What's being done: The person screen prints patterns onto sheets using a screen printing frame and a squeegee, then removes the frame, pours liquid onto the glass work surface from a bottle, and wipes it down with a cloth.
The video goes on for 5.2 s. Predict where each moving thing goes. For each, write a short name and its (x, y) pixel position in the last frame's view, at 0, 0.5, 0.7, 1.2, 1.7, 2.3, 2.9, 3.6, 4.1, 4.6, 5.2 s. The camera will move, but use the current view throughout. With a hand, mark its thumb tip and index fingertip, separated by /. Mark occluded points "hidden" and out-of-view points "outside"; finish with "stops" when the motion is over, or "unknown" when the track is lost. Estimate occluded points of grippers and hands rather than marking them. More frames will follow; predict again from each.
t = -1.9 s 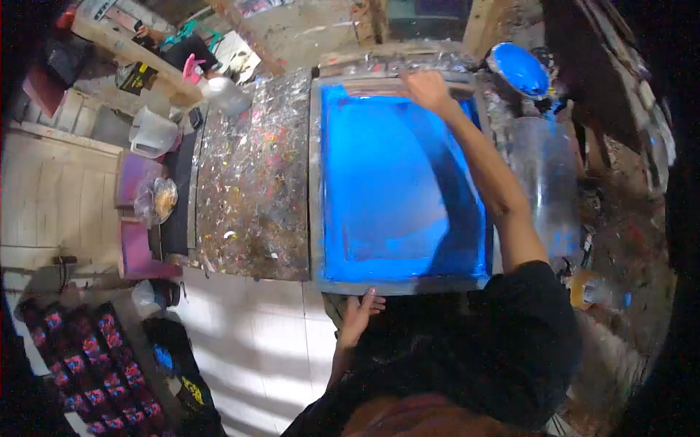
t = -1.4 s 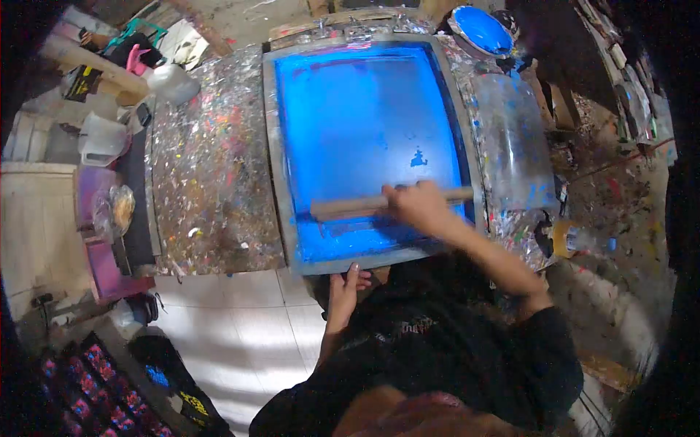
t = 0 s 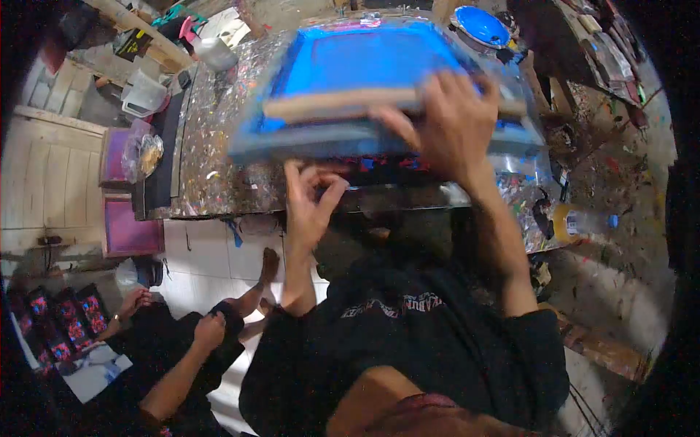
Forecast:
blue-inked screen printing frame: (381, 82) outside outside (381, 109) (378, 111) (379, 115) stops
wooden squeegee: (388, 105) outside outside (393, 152) (389, 156) (396, 161) outside outside outside outside (376, 85)
black sheet with red and blue print: (383, 167) (316, 125) (226, 145) (222, 165) (222, 165) (222, 165) hidden hidden hidden hidden hidden
small ink spatula: hidden hidden hidden hidden hidden hidden hidden (517, 10) (530, 4) (492, 29) hidden
left hand: (339, 174)/(330, 163) (236, 150)/(224, 139) (148, 160)/(138, 158) (356, 197)/(350, 189) (359, 205)/(348, 193) (360, 209)/(354, 208) outside outside outside outside (299, 165)/(296, 162)
right hand: (380, 114)/(423, 94) outside outside (401, 156)/(404, 139) (400, 154)/(399, 146) (401, 156)/(401, 155) (483, 3)/(494, 16) (539, 23)/(530, 26) (549, 18)/(537, 19) (490, 21)/(491, 30) (416, 122)/(409, 95)

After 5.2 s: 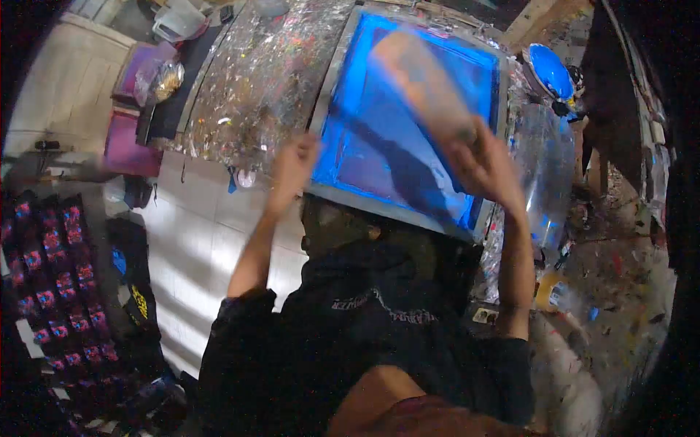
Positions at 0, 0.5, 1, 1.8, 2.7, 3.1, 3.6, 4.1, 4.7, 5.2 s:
blue-inked screen printing frame: (410, 122) (410, 122) (410, 122) (410, 122) (410, 122) (410, 122) (410, 122) (383, 115) (267, 120) (244, 125)
wooden squeegee: (429, 93) (375, 205) stops
left hand: (317, 145)/(315, 140) (260, 120)/(235, 118) (260, 121)/(237, 119) (262, 119)/(237, 119) (261, 119)/(238, 120) (260, 119)/(235, 118) (305, 126)/(290, 114) (287, 175)/(266, 152) (240, 232)/(253, 222) (291, 229)/(272, 214)
right hand: (456, 152)/(460, 120) (414, 90)/(418, 77) (437, 15)/(445, 20) (448, 5)/(449, 14) (435, 13)/(438, 23) outside/(458, 2) (532, 266)/(532, 271) (456, 220)/(473, 212) (358, 159)/(370, 151) (538, 199)/(552, 206)

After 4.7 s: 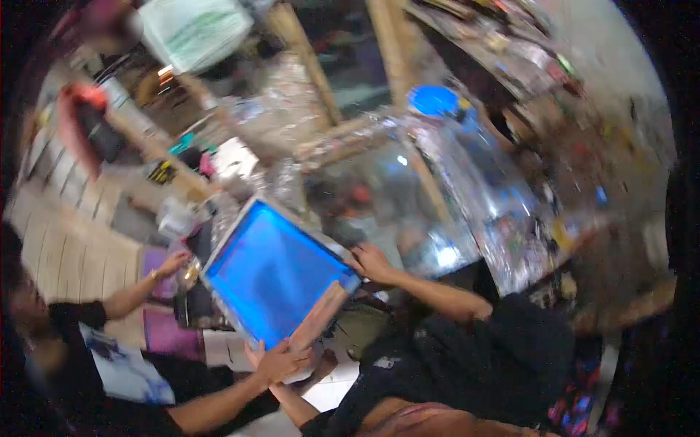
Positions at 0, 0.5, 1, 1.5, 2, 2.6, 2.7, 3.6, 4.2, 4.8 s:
blue-inked screen printing frame: (279, 273) (264, 282) (264, 282) (264, 282) (264, 282) (264, 282) (264, 282) hidden hidden hidden
clear plastic sheet with blue stains: (481, 180) (477, 170) (449, 225) (372, 219) (381, 199) (390, 216) stops
translucent plastic bottle: hidden hidden hidden hidden hidden hidden hidden (289, 330) (291, 351) (426, 288)
left hand: (294, 358)/(300, 344) (330, 335)/(312, 333) (412, 324)/(418, 264) (341, 420)/(328, 375) (291, 331)/(284, 284) (339, 273)/(326, 269) (330, 270)/(319, 265) (321, 330)/(310, 335) (301, 346)/(285, 347) (414, 256)/(429, 263)
right hand: (349, 262)/(354, 253) (482, 188)/(499, 181) (475, 193)/(479, 184) (398, 228)/(386, 221) (454, 234)/(459, 226) (491, 191)/(496, 185) (454, 216)/(456, 209) (332, 295)/(325, 277) (333, 292)/(328, 275) (426, 258)/(423, 257)

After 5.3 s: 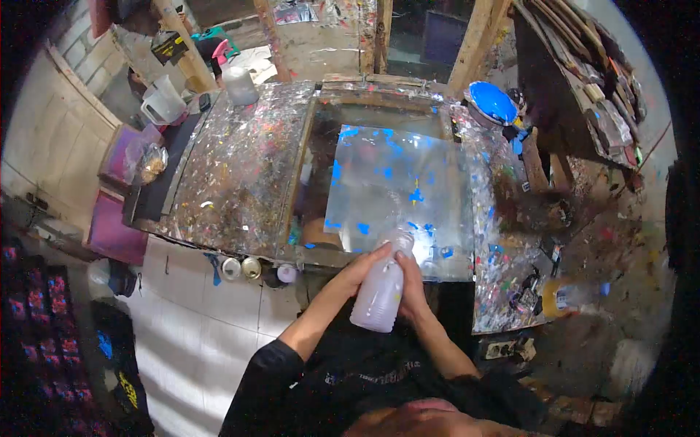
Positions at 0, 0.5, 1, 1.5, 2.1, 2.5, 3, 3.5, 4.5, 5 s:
translucent plastic bottle: (382, 286) (314, 292) (225, 279) hidden hidden hidden (232, 269) stops
left hand: (384, 240)/(394, 252) (315, 296)/(315, 259) (242, 272)/(224, 270) (245, 264)/(227, 261) (235, 279)/(218, 278) (244, 295)/(227, 293) (241, 273)/(225, 272) (217, 252)/(200, 253) (279, 211)/(264, 205) (279, 211)/(269, 205)
right hand: (399, 254)/(395, 246) (342, 286)/(352, 255) (330, 271)/(337, 253) (491, 229)/(496, 226) (516, 151)/(522, 144) (526, 161)/(538, 157) (544, 158)/(565, 161) (552, 149)/(557, 151) (559, 156)/(551, 157) (557, 154)/(555, 153)

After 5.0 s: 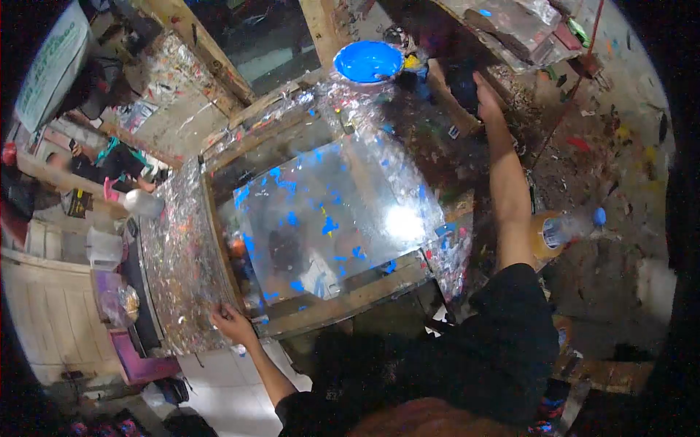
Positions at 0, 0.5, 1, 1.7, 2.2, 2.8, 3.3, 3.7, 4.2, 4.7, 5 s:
small dark cloth: hidden hidden hidden (424, 79) (366, 197) (300, 277) (246, 241) (261, 191) (243, 200) (248, 257) (269, 193)
right hand: (474, 71)/(471, 70) (474, 72)/(469, 72) (473, 71)/(469, 69) (421, 72)/(430, 64) (374, 200)/(376, 184) (305, 288)/(299, 281) (256, 243)/(243, 238) (263, 194)/(265, 192) (254, 198)/(251, 192) (260, 263)/(251, 261) (273, 195)/(268, 187)

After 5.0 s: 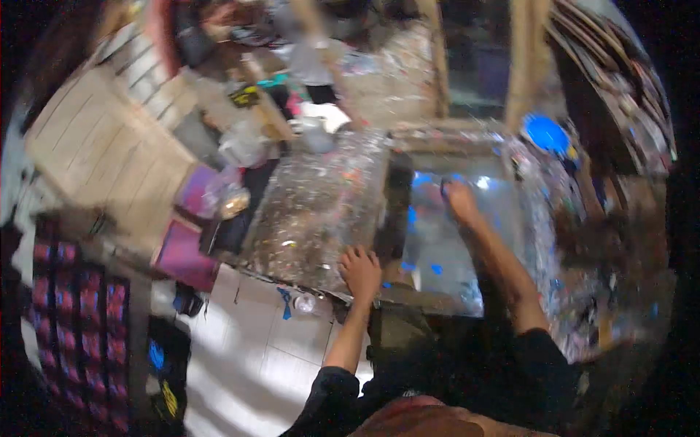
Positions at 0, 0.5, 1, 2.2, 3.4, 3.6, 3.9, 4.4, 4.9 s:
small dark cloth: (446, 189) (496, 193) (471, 208) (474, 265) (425, 240) (417, 203) (416, 205) (400, 234) (415, 210)
left hand: (371, 254)/(358, 245) (371, 257)/(358, 249) (371, 255)/(358, 250) (374, 254)/(366, 248) (380, 231)/(366, 223) stops
right hand: (448, 192)/(447, 185) (495, 191)/(491, 193) (483, 208)/(479, 206) (473, 275)/(473, 262) (427, 248)/(425, 238) (423, 222)/(412, 211) (414, 217)/(411, 203) (407, 240)/(399, 232) (414, 223)/(411, 213)

